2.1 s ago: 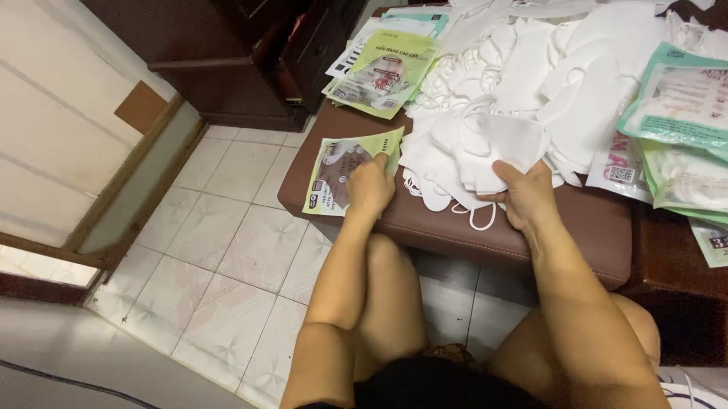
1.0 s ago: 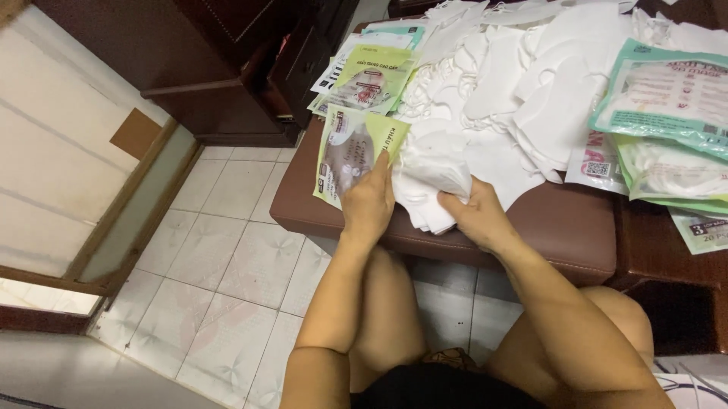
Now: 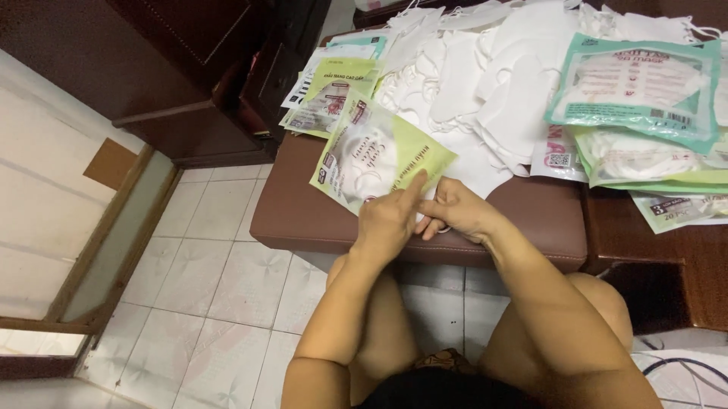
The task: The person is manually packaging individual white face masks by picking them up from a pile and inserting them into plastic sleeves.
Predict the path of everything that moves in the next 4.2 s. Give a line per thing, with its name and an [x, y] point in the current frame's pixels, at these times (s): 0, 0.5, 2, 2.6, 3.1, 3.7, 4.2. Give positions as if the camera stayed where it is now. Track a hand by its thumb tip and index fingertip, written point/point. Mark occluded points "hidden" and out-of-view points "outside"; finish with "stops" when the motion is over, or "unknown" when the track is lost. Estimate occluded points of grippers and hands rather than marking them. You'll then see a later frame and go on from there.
green plastic mask pouch: [379, 157] [428, 137] [432, 133] [409, 148] [655, 28] [621, 68] [621, 68]
bunch of white face masks: [381, 170] [420, 137] [435, 119] [415, 165] [648, 46] [619, 78] [619, 78]
stack of white face masks: hidden hidden hidden hidden [466, 164] [453, 162] [446, 131]
left hand: [415, 200]/[423, 176] [396, 218]/[406, 214] [403, 153]/[373, 117] [364, 134]/[359, 130] [329, 134]/[329, 124] [375, 121]/[372, 116] [392, 122]/[390, 110]
right hand: [420, 206]/[415, 194] [431, 183]/[434, 175] [490, 135]/[493, 128] [440, 180]/[449, 152] [705, 23]/outside [458, 187]/[455, 152] [480, 129]/[467, 116]

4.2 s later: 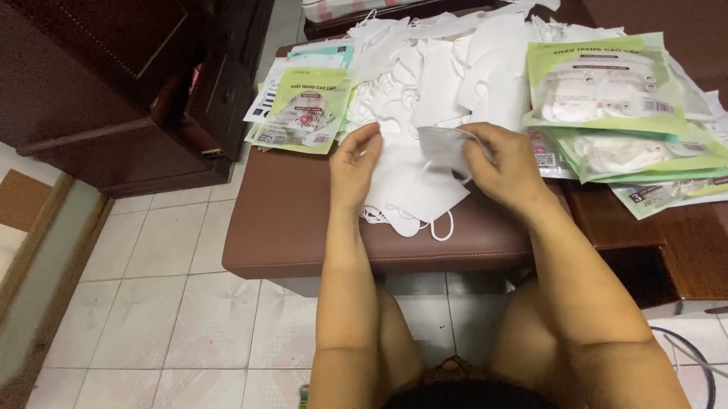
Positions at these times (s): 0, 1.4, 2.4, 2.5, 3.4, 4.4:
stack of white face masks: [446, 149] [419, 187] [326, 166] [329, 165] [370, 172] [398, 179]
white face mask: hidden hidden [398, 180] [405, 179] [435, 197] [403, 169]
left hand: [378, 140]/[374, 126] [378, 163]/[397, 158] [296, 169]/[254, 150] [296, 169]/[272, 143] [338, 174]/[360, 159] [377, 166]/[376, 150]
right hand: [470, 145]/[456, 133] [439, 160]/[440, 155] [419, 185]/[421, 168] [433, 170]/[432, 161] [441, 195]/[454, 159] [422, 168]/[434, 145]

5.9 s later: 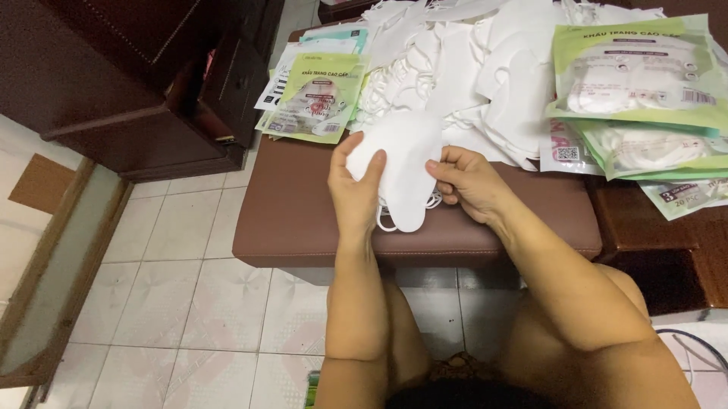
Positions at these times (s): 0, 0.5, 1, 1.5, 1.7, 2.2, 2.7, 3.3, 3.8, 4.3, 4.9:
stack of white face masks: [398, 165] [331, 150] [345, 150] [367, 157] [373, 161] [406, 194] [340, 155] [338, 151] [398, 170] [344, 153] [346, 153]
white face mask: [404, 165] [334, 150] [347, 150] [370, 157] [376, 161] hidden hidden hidden hidden hidden hidden
white face mask: hidden [414, 167] [452, 188] [447, 192] [451, 197] [450, 189] [342, 151] [339, 148] hidden hidden hidden
white face mask: hidden hidden hidden hidden hidden hidden [413, 168] [412, 169] [401, 153] [342, 146] [344, 146]
left hand: [384, 153]/[361, 136] [312, 160]/[307, 147] [320, 158]/[318, 145] [344, 156]/[345, 143] [350, 157]/[354, 141] [399, 162]/[411, 154] [314, 158]/[263, 137] [312, 162]/[313, 145] [375, 153]/[376, 151] [325, 153]/[318, 145] [328, 154]/[317, 144]
right hand: [426, 162]/[430, 167] [436, 177]/[438, 146] [466, 183]/[465, 165] [468, 185]/[470, 173] [473, 173]/[472, 168] [468, 159]/[463, 155] [442, 166]/[442, 159] [436, 175]/[434, 165] [436, 164]/[434, 156] [430, 177]/[435, 151] [422, 177]/[428, 143]

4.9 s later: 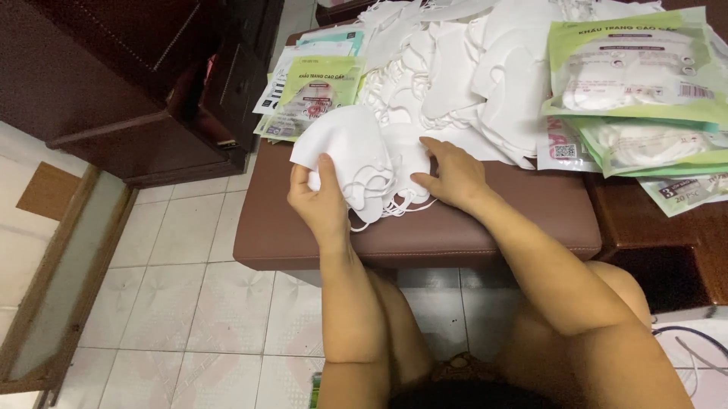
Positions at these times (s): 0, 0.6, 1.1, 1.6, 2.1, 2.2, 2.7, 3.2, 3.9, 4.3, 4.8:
stack of white face masks: [344, 155] [341, 155] [400, 162] [314, 146] [319, 149] [320, 149] [376, 155] [366, 153] [302, 152] [321, 151] [394, 161]
white face mask: [407, 162] [431, 114] [403, 149] [310, 138] [317, 142] [318, 143] hidden hidden hidden hidden hidden
white face mask: hidden hidden hidden [402, 168] [410, 169] [415, 162] [447, 134] [371, 146] [301, 146] [318, 146] hidden
white face mask: hidden hidden hidden hidden hidden hidden hidden hidden [403, 161] [425, 113] [398, 153]
left hand: [325, 156]/[315, 146] [323, 156]/[315, 145] [378, 146]/[380, 144] [279, 161]/[279, 155] [294, 156]/[295, 152] [298, 155]/[297, 151] [364, 148]/[363, 144] [346, 147]/[341, 145] [266, 164]/[269, 157] [300, 157]/[290, 154] [376, 143]/[370, 148]
right hand: [421, 178]/[427, 143] [470, 119]/[475, 109] [437, 151]/[444, 130] [416, 179]/[420, 142] [431, 166]/[434, 150] [441, 159]/[445, 148] [475, 137]/[479, 122] [429, 147]/[435, 139] [417, 155]/[418, 143] [469, 89]/[469, 81] [434, 133]/[434, 127]

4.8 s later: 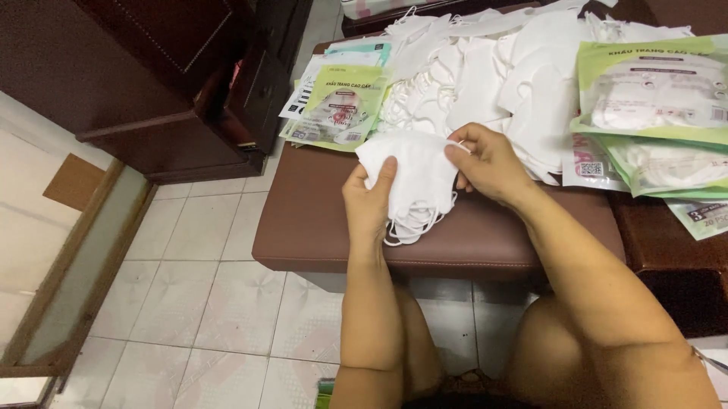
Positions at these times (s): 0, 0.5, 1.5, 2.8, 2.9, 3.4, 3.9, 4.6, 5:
stack of white face masks: [409, 176] [343, 165] [428, 181] [430, 178] [428, 173] [435, 180] [431, 184] [431, 183] [417, 174]
white face mask: [414, 168] [340, 156] hidden hidden hidden hidden hidden hidden hidden
white face mask: [424, 183] [425, 180] [436, 170] hidden hidden hidden hidden hidden hidden
left hand: [393, 158]/[387, 163] [306, 164]/[313, 153] [422, 170]/[407, 169] [437, 192]/[413, 141] [435, 187]/[409, 139] [445, 186]/[413, 137] [450, 192]/[420, 140] [425, 165]/[393, 143] [399, 156]/[391, 148]
right hand: [451, 151]/[451, 145] [433, 173]/[442, 146] [449, 179]/[460, 144] [460, 198]/[447, 178] [459, 198]/[451, 174] [454, 190]/[448, 175] [444, 201]/[439, 176] [460, 188]/[453, 155] [472, 187]/[463, 158]

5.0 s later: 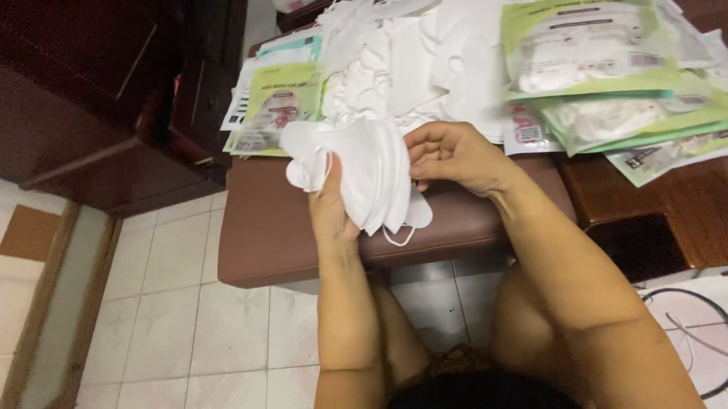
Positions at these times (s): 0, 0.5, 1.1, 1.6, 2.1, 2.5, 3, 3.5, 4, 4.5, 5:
right hand: [415, 174]/[402, 146] [408, 164]/[400, 154] [400, 161]/[391, 148] [402, 162]/[393, 132] [392, 173]/[389, 131] [396, 168]/[391, 152] [401, 162]/[391, 144] [395, 161]/[385, 133] [398, 163]/[389, 129] [393, 176]/[388, 145] [390, 176]/[391, 118]

